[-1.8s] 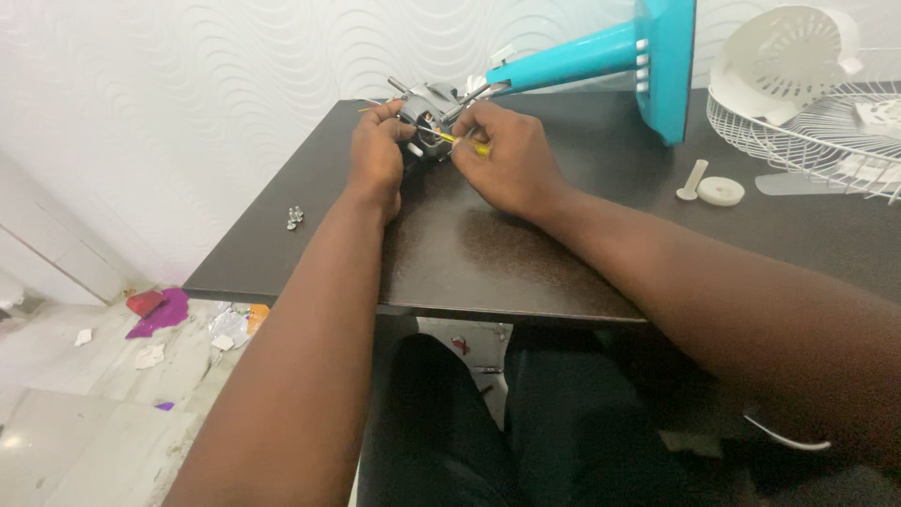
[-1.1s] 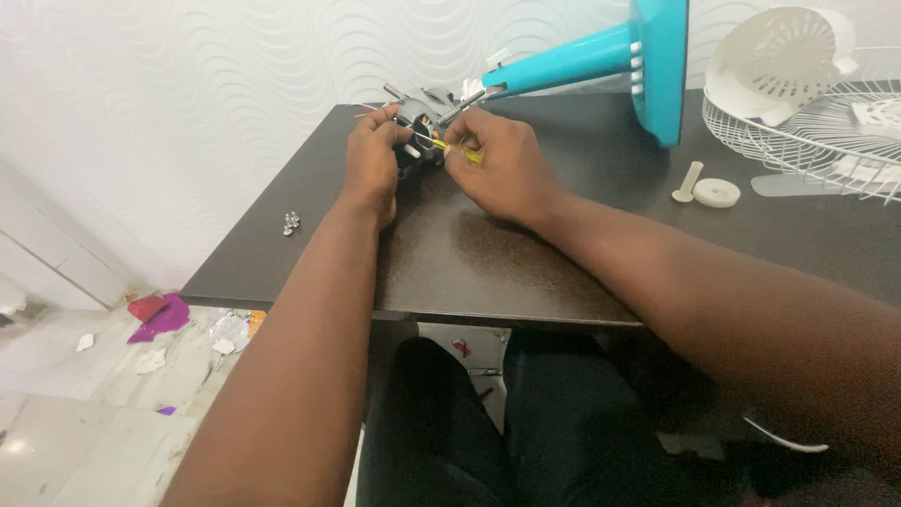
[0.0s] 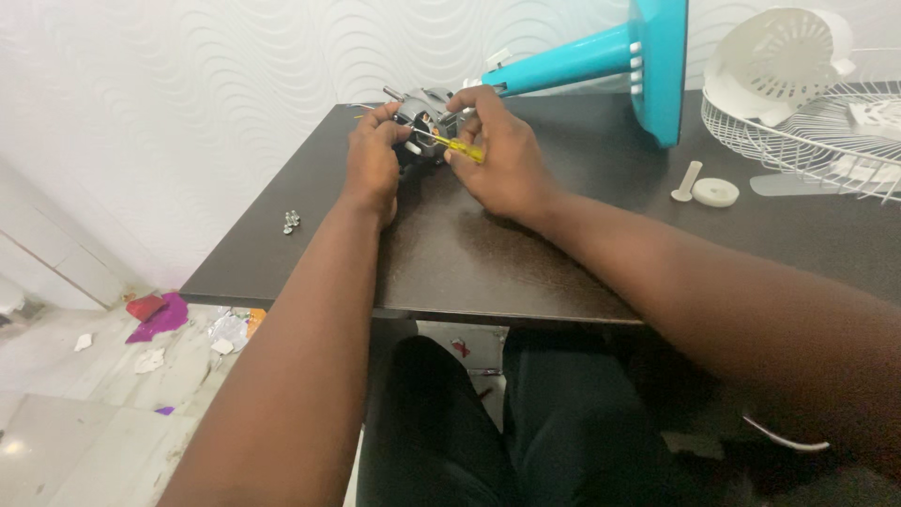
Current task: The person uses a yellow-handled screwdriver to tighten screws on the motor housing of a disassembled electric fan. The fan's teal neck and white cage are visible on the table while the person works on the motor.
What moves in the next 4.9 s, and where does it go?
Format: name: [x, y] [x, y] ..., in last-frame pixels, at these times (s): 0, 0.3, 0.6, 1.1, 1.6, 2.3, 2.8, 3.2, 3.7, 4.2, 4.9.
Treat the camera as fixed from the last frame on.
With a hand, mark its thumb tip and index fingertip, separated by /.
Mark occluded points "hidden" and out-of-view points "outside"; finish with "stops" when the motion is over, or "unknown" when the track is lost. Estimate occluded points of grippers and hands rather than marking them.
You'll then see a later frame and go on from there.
yellow-handled screwdriver: [449, 144] [450, 143] [449, 144] [450, 144] [448, 143] [448, 149] [462, 130] [460, 129] [468, 108] [468, 97] [475, 115]
left hand: [401, 129]/[407, 103] [403, 131]/[405, 106] [404, 128]/[408, 104] [406, 130]/[410, 105] [405, 132]/[410, 106] [400, 134]/[408, 107] [402, 130]/[398, 104] [403, 134]/[398, 99] [415, 138]/[413, 98] [429, 144]/[421, 99] [397, 117]/[390, 115]
right hand: [452, 153]/[455, 107] [452, 145]/[453, 106] [447, 158]/[456, 107] [452, 146]/[454, 107] [448, 147]/[453, 107] [443, 151]/[444, 131] [455, 139]/[466, 123] [463, 140]/[461, 123] [454, 117]/[458, 101] [456, 107]/[459, 101] [476, 103]/[463, 104]

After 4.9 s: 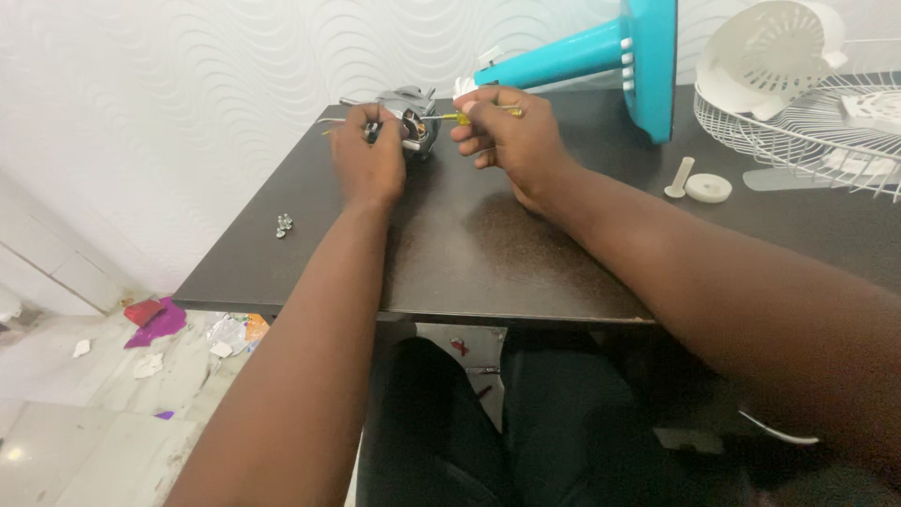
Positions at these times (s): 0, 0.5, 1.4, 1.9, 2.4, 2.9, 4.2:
yellow-handled screwdriver: [470, 117] [460, 128] [449, 137] [452, 137] [452, 139] [454, 139] [474, 99]
metal fan motor: [407, 120] [415, 121] [407, 120] [417, 120] [417, 121] [419, 124] [431, 126]
left hand: [392, 120]/[385, 118] [382, 118]/[391, 120] [371, 113]/[389, 122] [380, 115]/[399, 125] [381, 119]/[399, 126] [386, 122]/[396, 123] [426, 137]/[405, 120]
right hand: [471, 106]/[458, 106] [463, 123]/[462, 120] [447, 147]/[455, 151] [449, 149]/[453, 128] [455, 150]/[457, 113] [453, 146]/[458, 112] [465, 112]/[465, 83]

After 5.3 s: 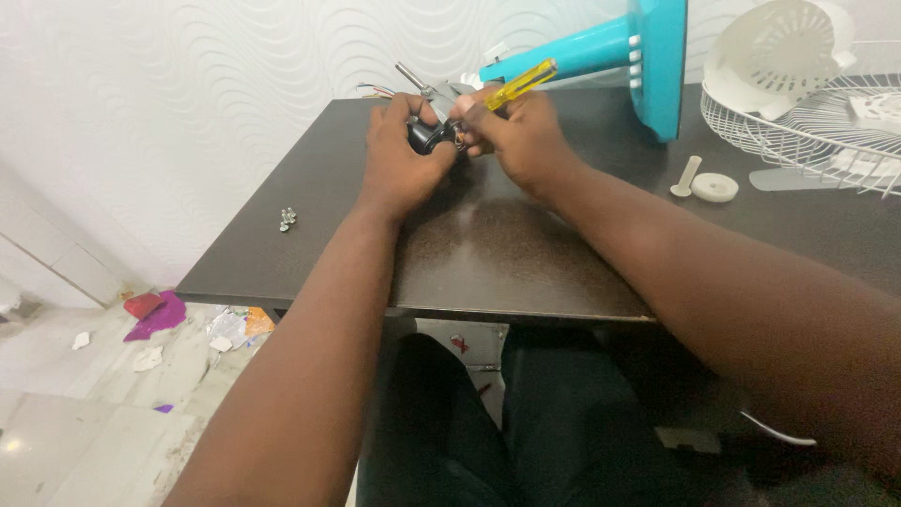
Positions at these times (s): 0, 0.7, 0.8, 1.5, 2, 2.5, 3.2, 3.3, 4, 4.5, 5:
yellow-handled screwdriver: [498, 97] [490, 104] [487, 105] [494, 89] [483, 101] [490, 115] [481, 116] [482, 116] [475, 116] [473, 113] [466, 118]
left hand: [445, 145]/[426, 122] [447, 144]/[427, 123] [448, 144]/[427, 123] [448, 146]/[431, 125] [448, 143]/[432, 123] [429, 129]/[417, 118] [414, 117]/[412, 116] [415, 120]/[413, 115] [409, 114]/[411, 114] [405, 116]/[405, 115] [400, 106]/[403, 111]
right hand: [463, 107]/[454, 112] [456, 116]/[466, 115] [455, 119]/[465, 115] [460, 112]/[465, 115] [453, 121]/[456, 120] [477, 113]/[473, 110] [467, 115]/[465, 108] [468, 115]/[470, 110] [467, 104]/[478, 131] [461, 125]/[468, 113] [461, 128]/[463, 114]

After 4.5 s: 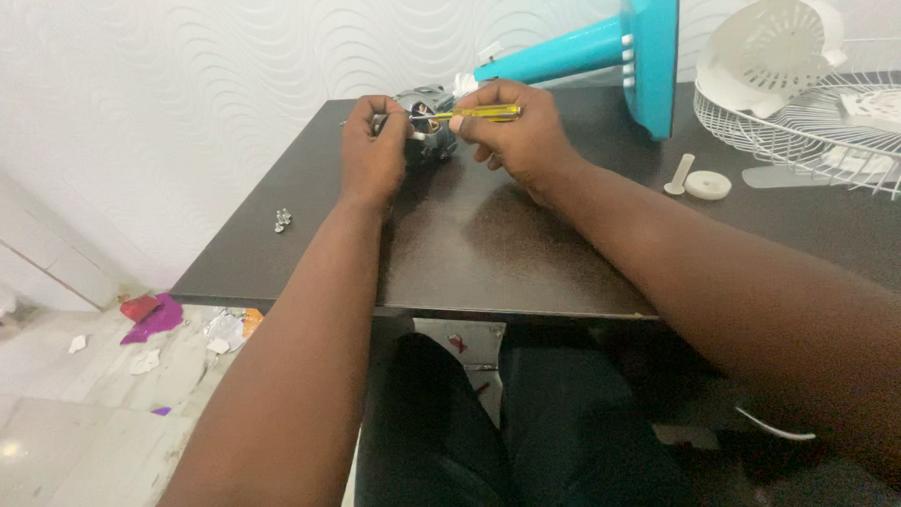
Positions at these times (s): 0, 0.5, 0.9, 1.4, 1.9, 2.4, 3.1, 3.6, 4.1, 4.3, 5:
yellow-handled screwdriver: [467, 114] [460, 120] [457, 123] [457, 127] [455, 132] [455, 132] [454, 135] [452, 137] [452, 139] [450, 136] [474, 98]
left hand: [399, 118]/[400, 116] [394, 107]/[397, 113] [397, 112]/[398, 115] [402, 112]/[402, 113] [405, 114]/[404, 115] [405, 116]/[404, 115] [400, 110]/[408, 118] [400, 116]/[407, 119] [401, 112]/[407, 118] [399, 113]/[404, 117] [418, 131]/[402, 117]
right hand: [456, 126]/[462, 114] [455, 130]/[458, 115] [456, 133]/[459, 96] [457, 113]/[466, 94] [449, 133]/[461, 99] [453, 138]/[462, 101] [451, 134]/[462, 109] [456, 149]/[455, 113] [457, 150]/[454, 109] [453, 134]/[460, 115] [461, 124]/[457, 86]

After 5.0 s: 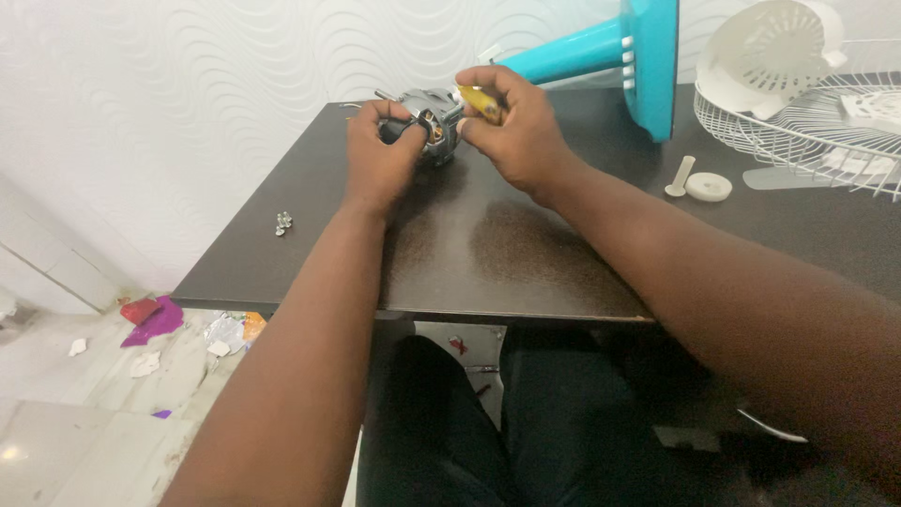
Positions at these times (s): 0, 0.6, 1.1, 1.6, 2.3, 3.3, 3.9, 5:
yellow-handled screwdriver: [474, 99] [477, 103] [472, 104] [474, 98] [472, 97] [472, 97] [471, 102] [469, 116]
left hand: [419, 131]/[403, 117] [430, 138]/[408, 117] [427, 137]/[407, 120] [436, 139]/[416, 123] [432, 139]/[416, 121] [434, 141]/[416, 122] [437, 140]/[418, 122] [412, 129]/[402, 120]
right hand: [461, 124]/[457, 86] [462, 105]/[463, 103] [456, 103]/[456, 107] [458, 99]/[452, 101] [460, 93]/[453, 94] [458, 98]/[453, 97] [459, 103]/[454, 103] [462, 113]/[467, 108]

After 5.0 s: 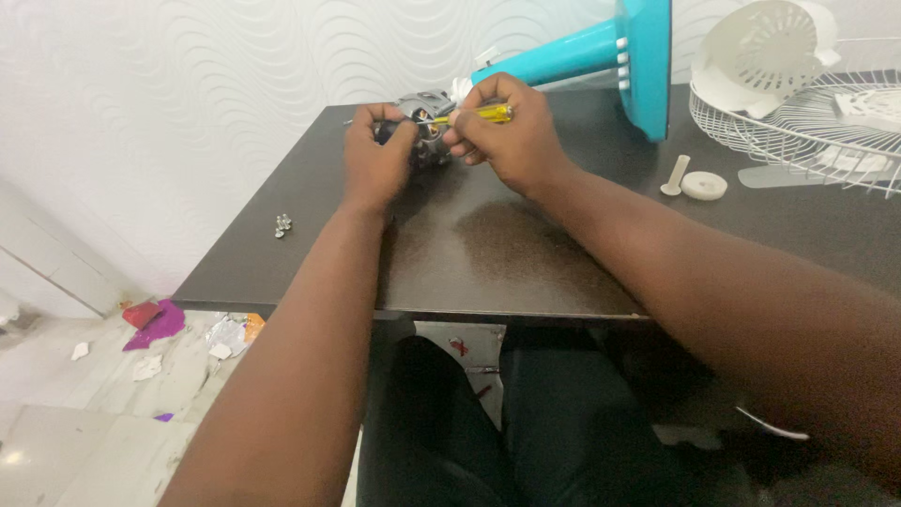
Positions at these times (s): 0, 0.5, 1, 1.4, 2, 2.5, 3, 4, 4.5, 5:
yellow-handled screwdriver: [465, 117] [454, 122] [451, 127] [450, 129] stops
left hand: [408, 131]/[398, 121] [400, 128]/[390, 118] [397, 129]/[392, 121] [399, 126]/[395, 119] [402, 133]/[394, 121] [407, 131]/[394, 120] [427, 143]/[395, 117] [428, 147]/[399, 116] stops
right hand: [458, 115]/[462, 110] [452, 120]/[456, 115] [454, 114]/[464, 136] [455, 124]/[468, 114] [457, 126]/[462, 77] [452, 133]/[459, 88] [454, 129]/[461, 86] [460, 122]/[461, 108] [451, 130]/[456, 95] [458, 145]/[453, 98]

